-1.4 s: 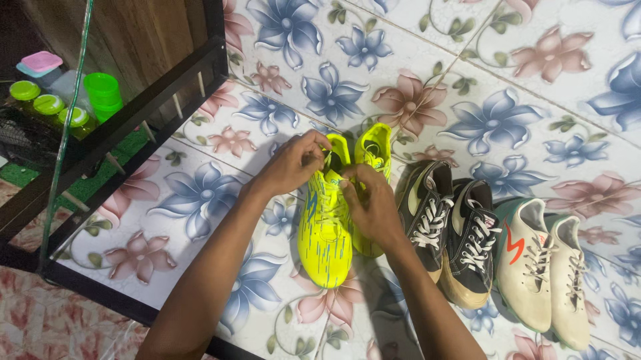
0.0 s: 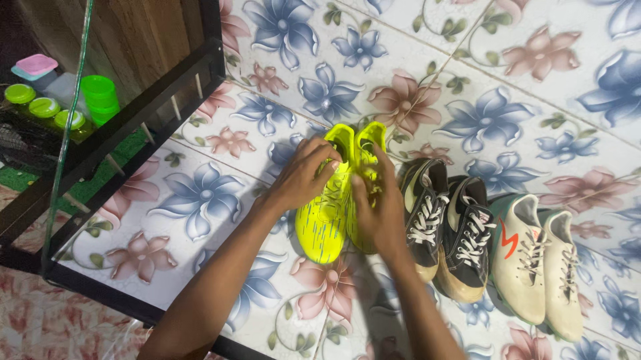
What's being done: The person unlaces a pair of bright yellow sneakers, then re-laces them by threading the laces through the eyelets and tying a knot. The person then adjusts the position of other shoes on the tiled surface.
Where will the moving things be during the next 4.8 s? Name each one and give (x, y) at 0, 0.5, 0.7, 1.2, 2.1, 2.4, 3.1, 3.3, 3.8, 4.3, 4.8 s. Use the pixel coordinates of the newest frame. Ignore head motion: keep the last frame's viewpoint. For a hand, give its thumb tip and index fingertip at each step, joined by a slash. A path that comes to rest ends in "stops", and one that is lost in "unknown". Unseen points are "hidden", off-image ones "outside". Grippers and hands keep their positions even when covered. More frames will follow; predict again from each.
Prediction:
bright yellow sneaker: (327, 200) (331, 206) (333, 218) (338, 205) (344, 175) (344, 174) (348, 173) (345, 172) (345, 173) (349, 184) (349, 187)
bright yellow sneaker: (367, 182) (375, 200) (378, 209) (392, 218) (402, 196) (401, 195) (401, 195) (402, 195) (403, 195) (393, 205) (389, 202)
left hand: (335, 164)/(337, 157) (292, 216)/(276, 209) (316, 276)/(307, 267) (323, 255)/(314, 239) (324, 247)/(303, 218) (324, 246)/(303, 218) (325, 246)/(303, 217) (323, 245)/(301, 216) (325, 245)/(303, 216) (328, 234)/(311, 211) (328, 228)/(313, 210)
right hand: (357, 181)/(374, 156) (386, 264)/(368, 264) (387, 259)/(365, 254) (390, 275)/(376, 261) (386, 269)/(381, 245) (387, 267)/(380, 244) (388, 269)/(381, 245) (388, 267)/(381, 244) (388, 266)/(379, 247) (383, 254)/(369, 240) (381, 248)/(365, 238)

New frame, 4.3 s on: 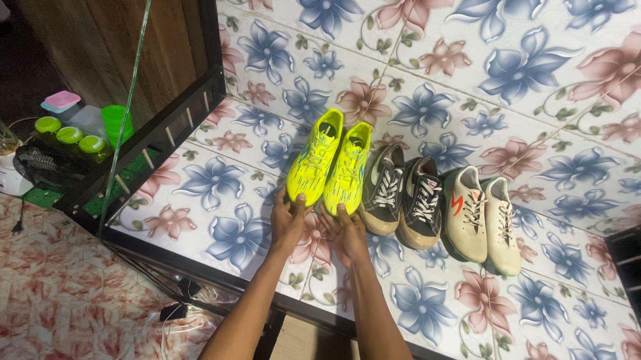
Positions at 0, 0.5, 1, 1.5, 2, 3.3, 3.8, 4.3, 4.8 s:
black sneaker with white laces: (384, 189) (384, 189) (384, 189) (384, 189) (384, 189) (394, 176) stops
black sneaker with white laces: (421, 202) (421, 202) (421, 202) (421, 202) (421, 202) (442, 188) stops
left hand: (302, 196)/(290, 185) (302, 192)/(292, 184) (297, 189)/(291, 180) (294, 188)/(297, 198) (371, 230)/(361, 228) (384, 222)/(386, 213) stops
right hand: (342, 205)/(334, 199) (343, 203)/(333, 202) (337, 202)/(331, 206) (362, 230)/(350, 231) (427, 241)/(415, 241) (436, 241)/(427, 227) stops

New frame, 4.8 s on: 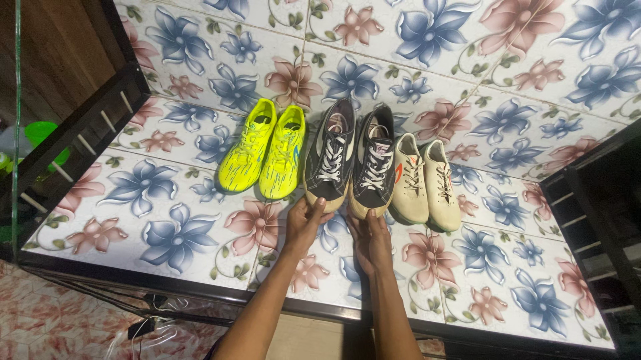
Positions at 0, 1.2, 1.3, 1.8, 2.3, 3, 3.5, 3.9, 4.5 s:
black sneaker with white laces: (375, 162) (365, 174) stops
cream shoe with orange logo: (409, 180) (409, 180) (409, 180) (409, 180) (409, 180) (410, 176) (417, 180) (424, 175) (424, 172)
cream shoe with orange logo: (441, 185) (441, 185) (441, 185) (441, 185) (441, 185) (446, 186) (452, 190) (480, 186) (474, 182)
left hand: (322, 199)/(325, 193) (324, 197)/(324, 202) (324, 197)/(324, 202) (322, 196)/(315, 201) (358, 220)/(355, 229) (418, 212)/(390, 201) (413, 214)/(404, 206) (412, 221)/(400, 204) (409, 218)/(397, 199)
right hand: (373, 212)/(366, 201) (369, 208)/(356, 207) (367, 208)/(355, 207) (363, 206)/(356, 217) (426, 237)/(415, 239) (447, 223)/(435, 218) (444, 224)/(434, 219) (446, 233)/(451, 224) (447, 233)/(450, 221)

